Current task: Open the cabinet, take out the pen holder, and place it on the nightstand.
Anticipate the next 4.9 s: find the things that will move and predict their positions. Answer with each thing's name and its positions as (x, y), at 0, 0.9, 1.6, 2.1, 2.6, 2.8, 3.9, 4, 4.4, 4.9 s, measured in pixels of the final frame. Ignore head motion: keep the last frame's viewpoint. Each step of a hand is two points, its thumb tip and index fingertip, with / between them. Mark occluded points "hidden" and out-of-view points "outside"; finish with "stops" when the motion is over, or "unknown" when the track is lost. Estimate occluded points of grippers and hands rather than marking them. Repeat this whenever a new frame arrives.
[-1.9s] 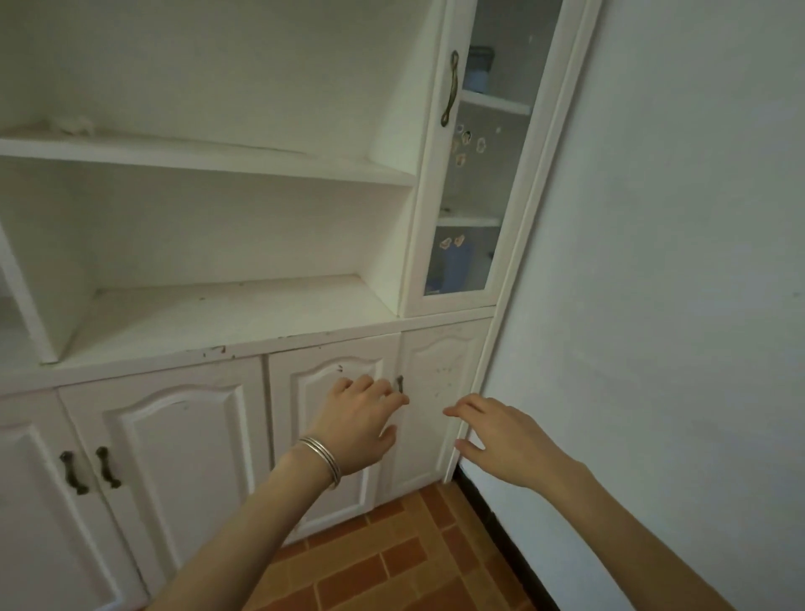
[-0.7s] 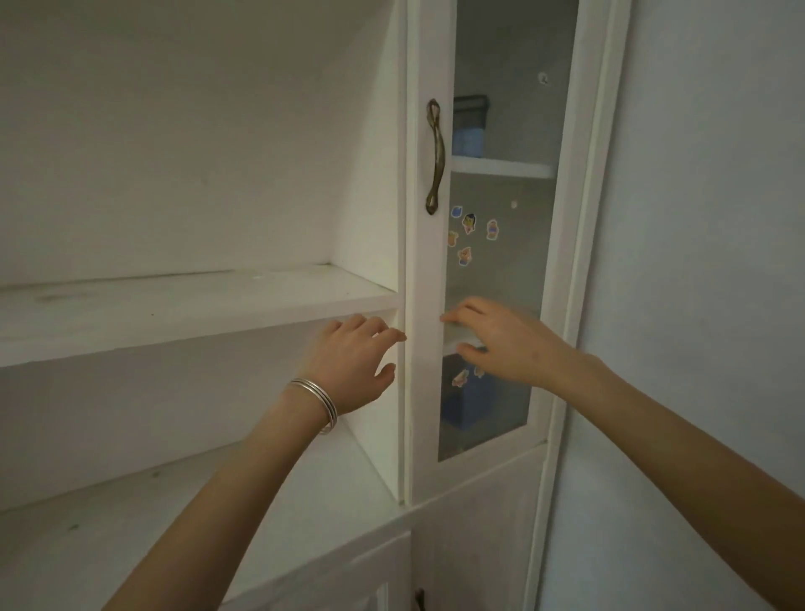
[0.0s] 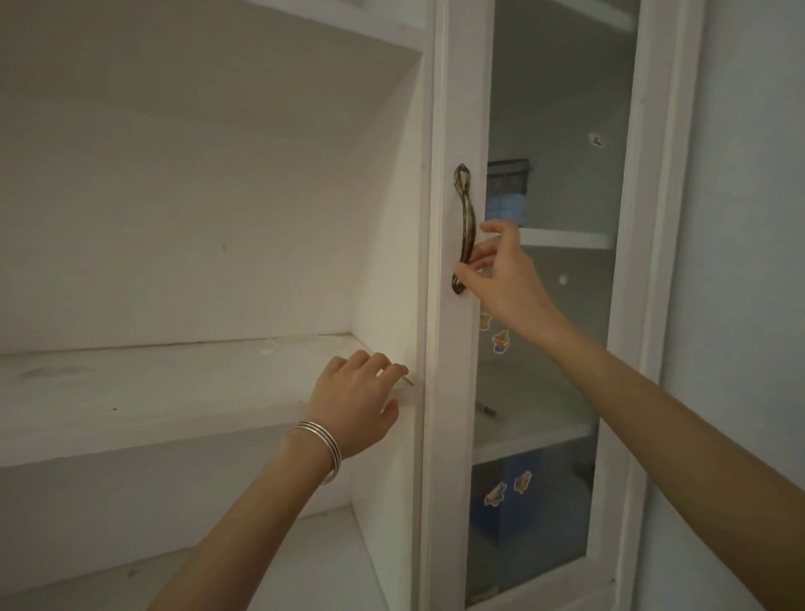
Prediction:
white glass-paned cabinet door: (548, 246) (551, 243) (595, 235) (607, 224) (725, 202) outside outside outside stops
left hand: (386, 412)/(395, 382) (390, 442)/(397, 401) (442, 416)/(433, 369) (501, 461)/(501, 406) (662, 517)/(665, 447) (618, 527)/(613, 454) (685, 574)/(666, 498) (666, 589)/(651, 516) (545, 599)/(542, 558) (498, 495)/(501, 460)
right hand: (455, 265)/(473, 230) (426, 292)/(465, 248) (496, 296)/(547, 239) (564, 301)/(560, 252) (733, 316)/(735, 319) outside outside outside (716, 523)/(691, 475) (598, 462)/(583, 428)

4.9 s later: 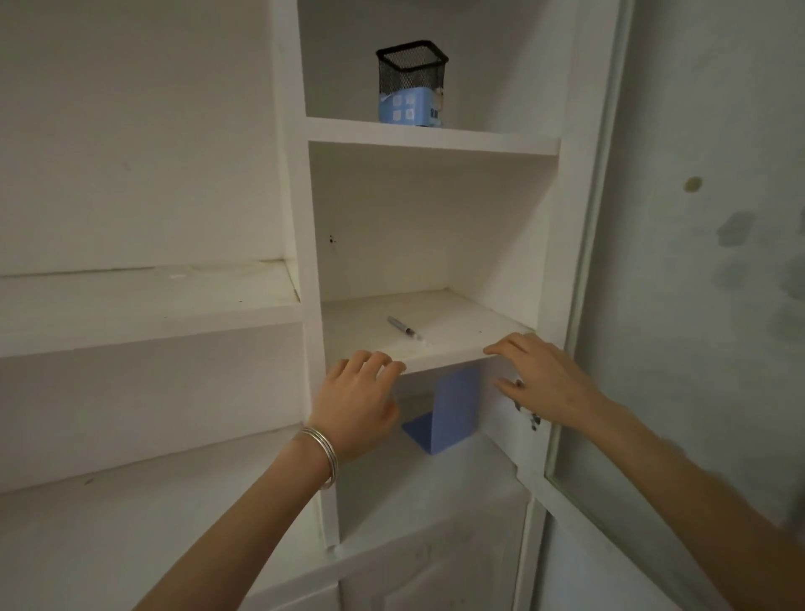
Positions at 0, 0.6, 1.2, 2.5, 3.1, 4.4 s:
black mesh pen holder with blue label: (411, 86) (411, 86) (413, 95) (85, 483) hidden hidden
left hand: (385, 406)/(395, 376) (423, 138)/(418, 106) (410, 107)/(391, 76) (111, 564)/outside unknown
right hand: (492, 375)/(485, 344) (484, 120)/(478, 90) (435, 64)/(430, 45) (122, 433)/(92, 399) unknown

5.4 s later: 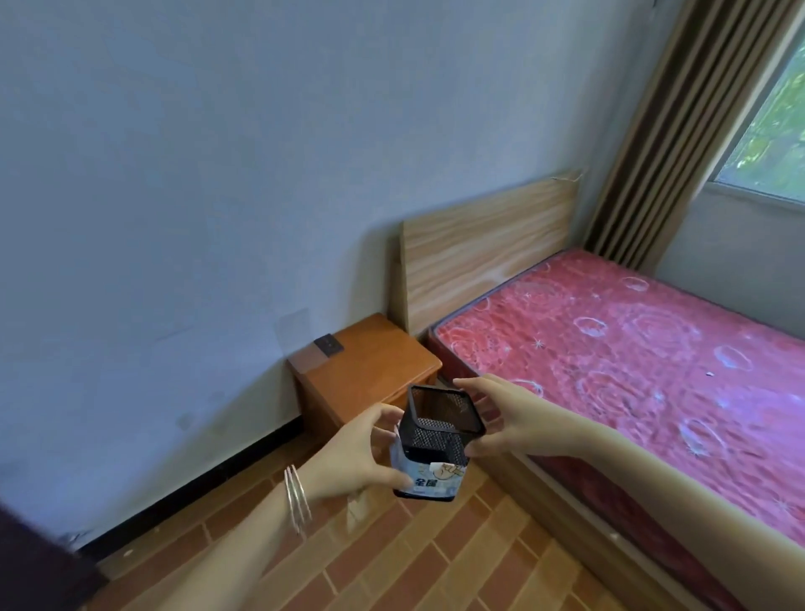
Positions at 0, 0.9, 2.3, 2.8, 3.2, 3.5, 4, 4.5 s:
black mesh pen holder with blue label: (435, 442) (436, 295) (348, 315) (341, 321) (341, 318) (343, 310) (343, 310) hidden
left hand: (416, 484)/(410, 420) (430, 319)/(415, 295) (342, 338)/(329, 327) (347, 349)/(334, 339) (343, 343)/(329, 333) (346, 306)/(336, 295) (413, 258)/(415, 243) (550, 320)/(576, 311)
right hand: (462, 444)/(448, 376) (446, 296)/(430, 268) (356, 318)/(346, 306) (353, 324)/(343, 313) (352, 323)/(345, 311) (365, 295)/(356, 285) (435, 268)/(437, 253) (580, 352)/(609, 340)

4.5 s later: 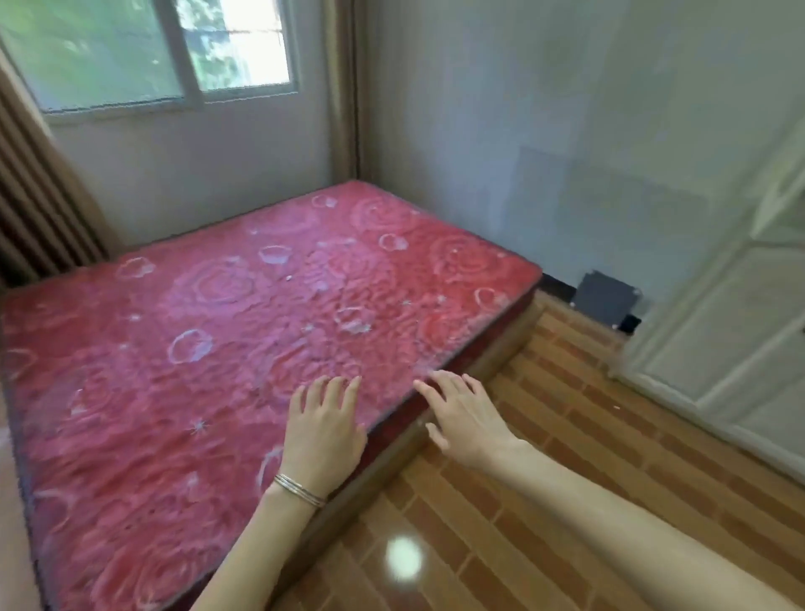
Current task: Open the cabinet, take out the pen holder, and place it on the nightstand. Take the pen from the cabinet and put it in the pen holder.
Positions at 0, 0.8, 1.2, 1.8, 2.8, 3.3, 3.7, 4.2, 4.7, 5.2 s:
left hand: (356, 439)/(351, 392) outside outside outside outside outside outside outside outside outside
right hand: (428, 418)/(419, 373) outside outside outside outside outside outside outside outside outside

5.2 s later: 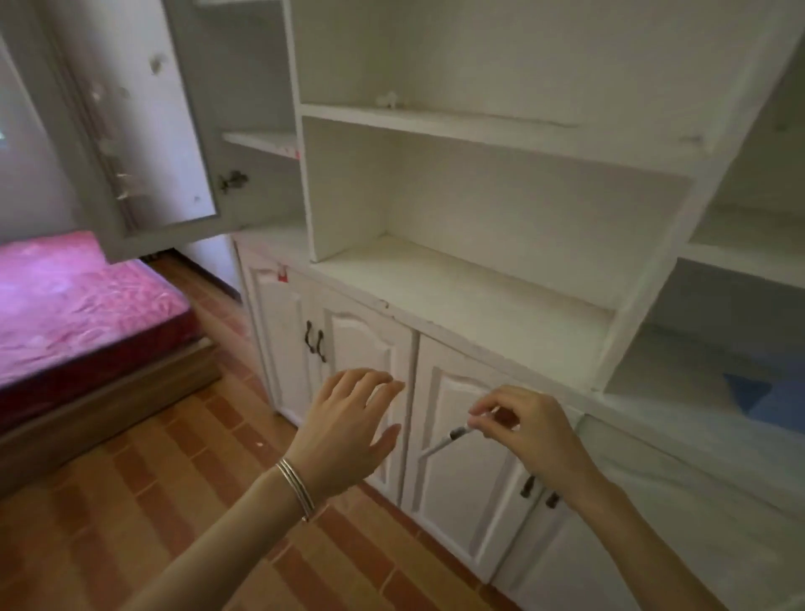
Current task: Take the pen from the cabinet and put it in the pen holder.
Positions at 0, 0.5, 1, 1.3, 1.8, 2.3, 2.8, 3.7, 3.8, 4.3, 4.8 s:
clear pen with black band: (453, 436) (108, 535) outside outside outside outside outside hidden hidden hidden hidden
left hand: (399, 425)/(397, 391) outside outside outside outside outside outside unknown
right hand: (468, 420)/(471, 418) (97, 527)/(99, 511) outside outside outside outside outside unknown

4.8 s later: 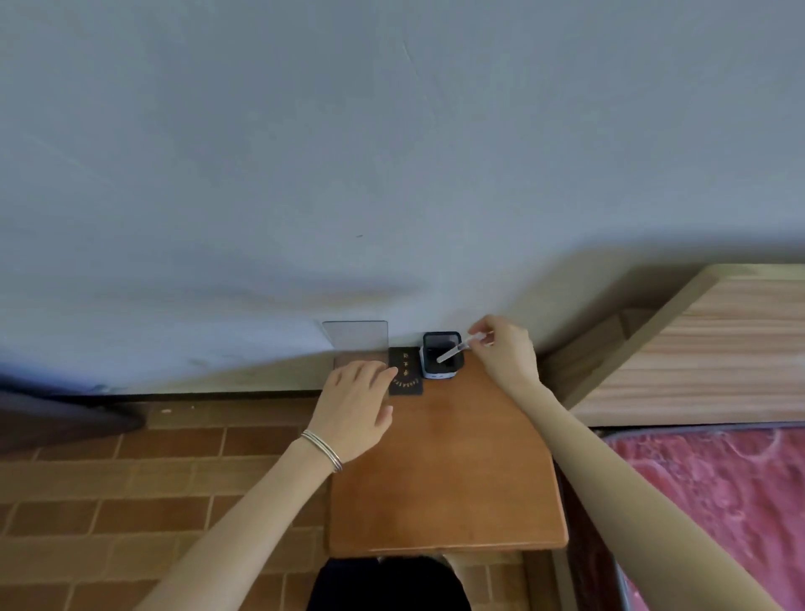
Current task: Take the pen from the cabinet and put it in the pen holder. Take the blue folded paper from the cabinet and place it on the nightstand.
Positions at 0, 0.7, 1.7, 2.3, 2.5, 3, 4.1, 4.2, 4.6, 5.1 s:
left hand: (386, 415)/(388, 378) (390, 407)/(390, 372) (635, 506)/(685, 471) outside unknown
right hand: (478, 340)/(470, 337) (459, 353)/(458, 339) outside unknown

